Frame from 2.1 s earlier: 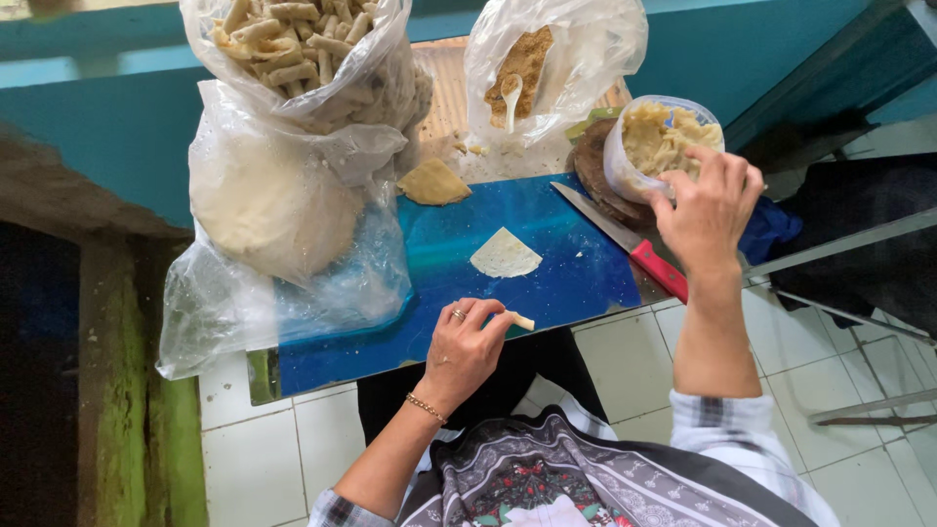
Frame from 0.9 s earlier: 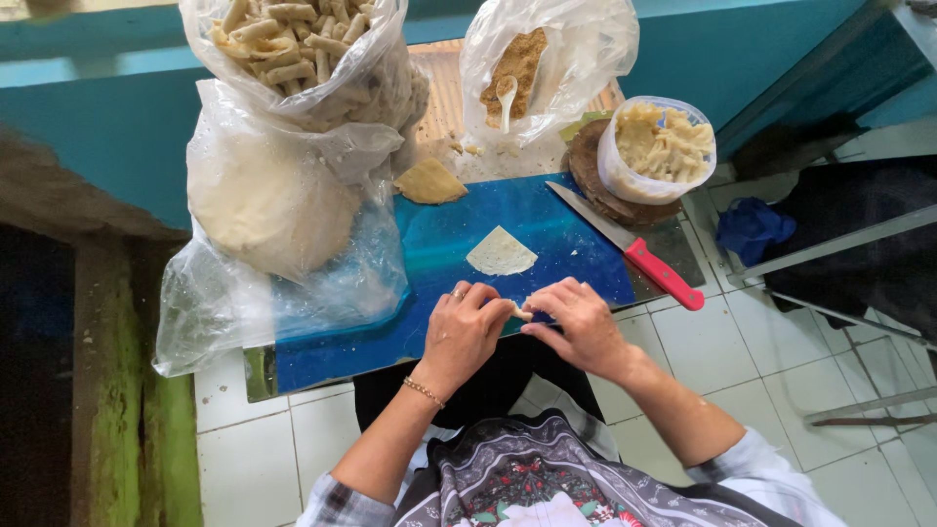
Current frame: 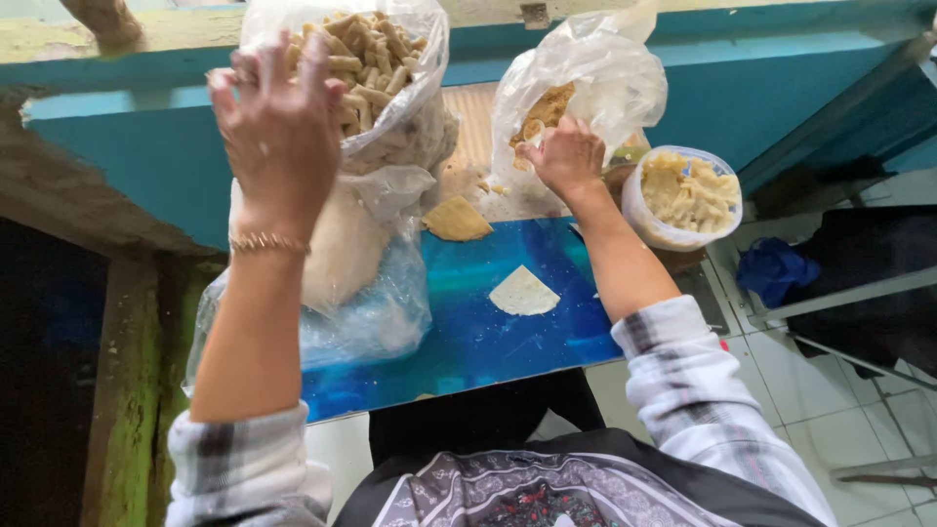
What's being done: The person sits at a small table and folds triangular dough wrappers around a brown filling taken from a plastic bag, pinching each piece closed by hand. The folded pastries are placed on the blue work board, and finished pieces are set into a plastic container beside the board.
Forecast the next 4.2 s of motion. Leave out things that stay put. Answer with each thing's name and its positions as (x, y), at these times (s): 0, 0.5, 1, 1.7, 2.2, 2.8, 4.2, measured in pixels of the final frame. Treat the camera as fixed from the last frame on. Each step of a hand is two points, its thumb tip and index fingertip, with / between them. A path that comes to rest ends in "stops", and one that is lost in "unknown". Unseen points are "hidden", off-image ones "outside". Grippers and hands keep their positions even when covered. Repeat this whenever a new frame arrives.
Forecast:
small white plastic spoon: hidden hidden hidden hidden (550, 278) (553, 286) (554, 304)
left hand: (339, 83)/(321, 39) (366, 140)/(376, 110) (334, 136)/(323, 123) (295, 93)/(295, 93) (501, 296)/(511, 284) (500, 305)/(514, 292) (524, 296)/(523, 297)
right hand: (520, 146)/(544, 145) (552, 120)/(554, 127) (561, 136)/(562, 142) (587, 151)/(582, 161) (572, 281)/(571, 282) (577, 288)/(576, 287) (561, 307)/(562, 307)

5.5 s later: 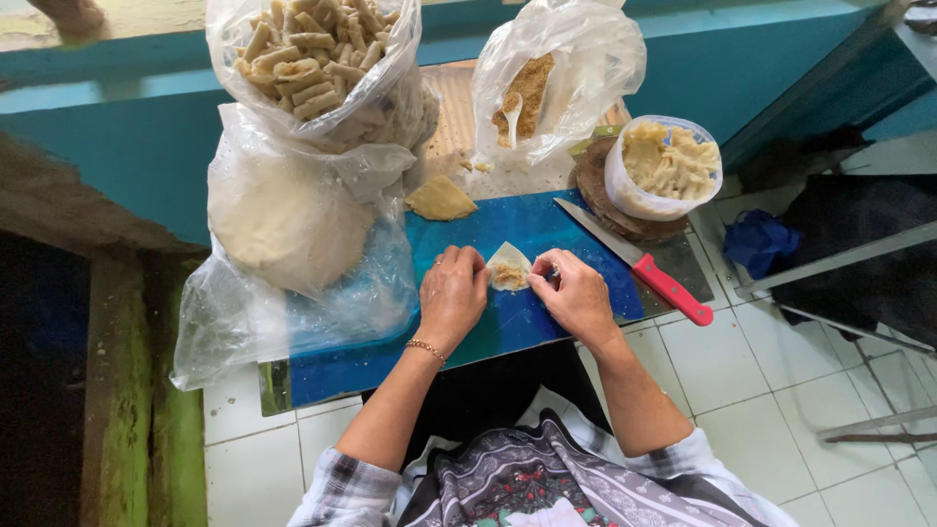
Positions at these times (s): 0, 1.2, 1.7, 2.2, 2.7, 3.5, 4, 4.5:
triangular dough wrapper: (508, 269) (508, 255) (511, 283) (509, 285) (510, 282) (519, 284) (519, 293) (520, 284)
left hand: (484, 272)/(477, 270) (501, 272)/(498, 269) (505, 298)/(509, 297) (501, 308)/(505, 301) (503, 296)/(503, 291) stops
right hand: (530, 277)/(536, 271) (513, 273)/(513, 268) (519, 299)/(521, 292) (514, 297)/(520, 293) (511, 290)/(516, 287) (644, 201)/(647, 186) (539, 288)/(514, 274) (553, 280)/(518, 277)

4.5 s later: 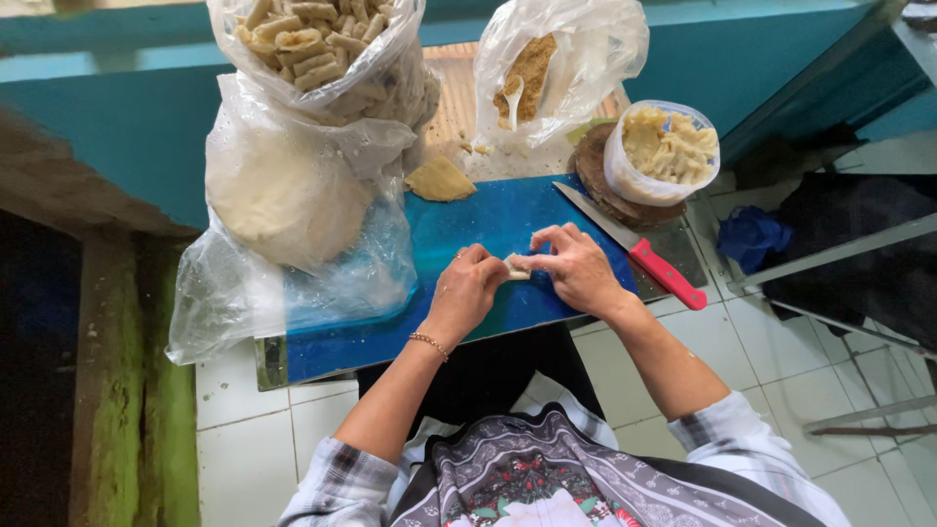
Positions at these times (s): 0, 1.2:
left hand: (502, 276)/(502, 277) (325, 111)/(334, 109)
right hand: (550, 266)/(515, 262) (507, 225)/(507, 204)

